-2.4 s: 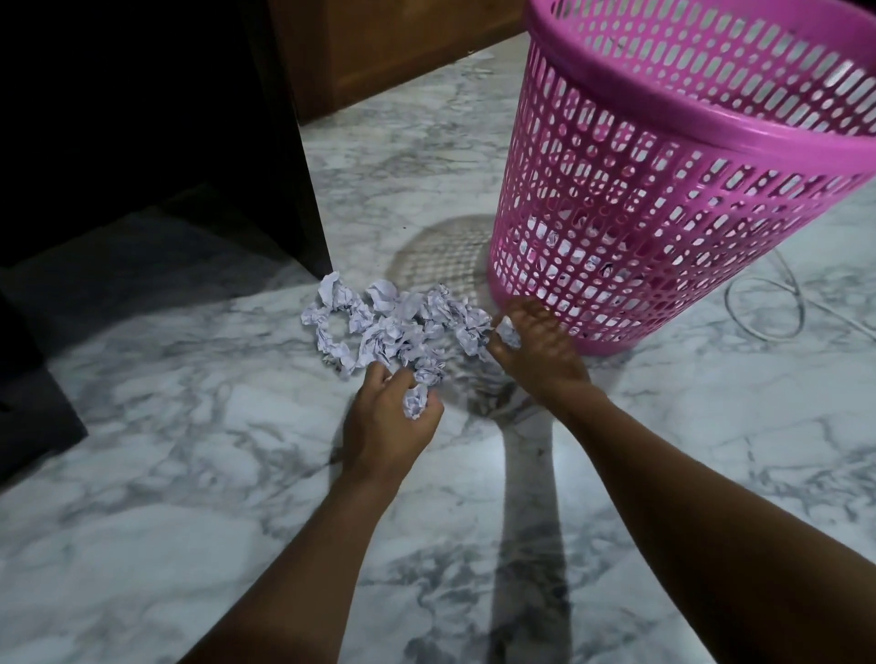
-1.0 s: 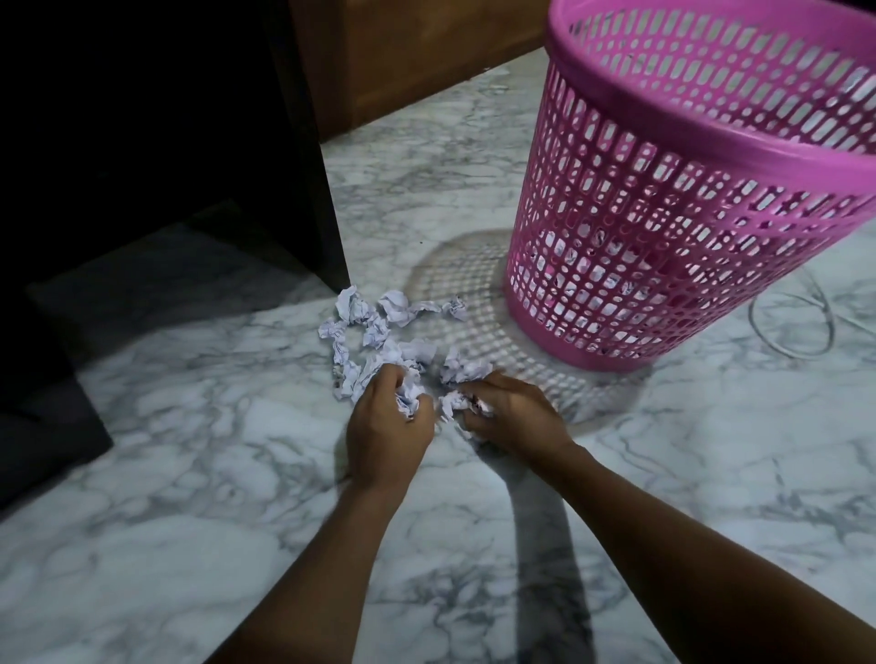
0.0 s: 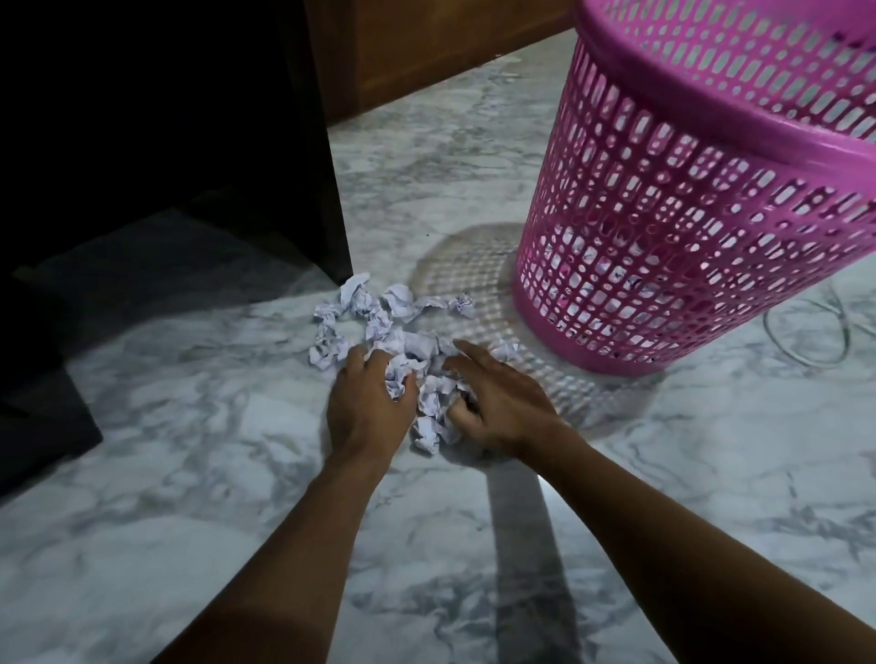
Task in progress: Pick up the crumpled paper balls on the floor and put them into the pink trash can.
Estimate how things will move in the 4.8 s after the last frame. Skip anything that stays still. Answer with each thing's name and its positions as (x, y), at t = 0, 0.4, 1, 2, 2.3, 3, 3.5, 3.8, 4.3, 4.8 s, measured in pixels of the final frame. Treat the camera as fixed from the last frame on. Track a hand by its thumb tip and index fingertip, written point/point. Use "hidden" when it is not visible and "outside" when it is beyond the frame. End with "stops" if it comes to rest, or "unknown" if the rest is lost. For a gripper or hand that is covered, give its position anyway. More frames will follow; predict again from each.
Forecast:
bunch of crumpled paper balls: (398, 370) (393, 372) (396, 362) (418, 378) (417, 387) (371, 363) (400, 379) (420, 393) (402, 364) outside
bunch of crumpled paper balls: (442, 404) (439, 403) (508, 356) (535, 368) (511, 403) (454, 336) (440, 369) (488, 345) (496, 322) outside
left hand: (411, 375)/(392, 363) (403, 379)/(395, 364) (403, 368)/(392, 340) (435, 389)/(418, 384) (433, 397)/(416, 391) (399, 360)/(384, 372) (421, 383)/(398, 386) (433, 394)/(418, 391) (433, 376)/(418, 382) outside
right hand: (448, 398)/(438, 358) (421, 425)/(416, 377) (492, 352)/(490, 334) (523, 377)/(532, 362) (504, 417)/(509, 403) (437, 350)/(442, 328) (434, 387)/(430, 375) (463, 354)/(478, 343) (475, 336)/(477, 325) outside

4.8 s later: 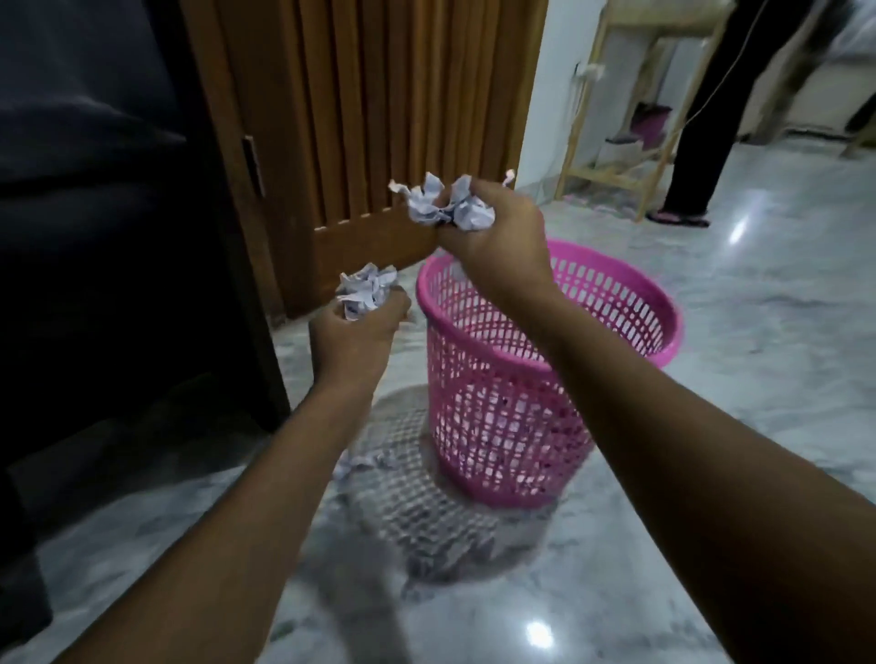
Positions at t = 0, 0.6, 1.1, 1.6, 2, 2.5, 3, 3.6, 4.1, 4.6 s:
pink plastic trash can: (531, 370) (531, 370) (531, 370) (531, 370) (531, 370) (531, 370) (531, 370) (531, 370) (531, 370) (429, 408)
bunch of crumpled paper balls: (319, 465) (319, 465) (319, 465) (319, 465) (362, 457) (379, 452) (414, 456) (354, 232) hidden hidden
left hand: (400, 287)/(394, 291) (542, 312)/(504, 283) (372, 344)/(351, 330) (369, 451)/(316, 430) (385, 456)/(360, 457) (377, 449)/(370, 447) (415, 454)/(410, 447) (375, 227)/(374, 223) (428, 298)/(414, 289) (290, 341)/(287, 342)
right hand: (435, 221)/(434, 205) (565, 301)/(582, 266) (424, 292)/(440, 294) (414, 302)/(428, 311) (413, 302)/(427, 310) (414, 300)/(429, 316) (415, 302)/(430, 318) (398, 353)/(397, 347) (500, 315)/(504, 299) (550, 316)/(555, 311)

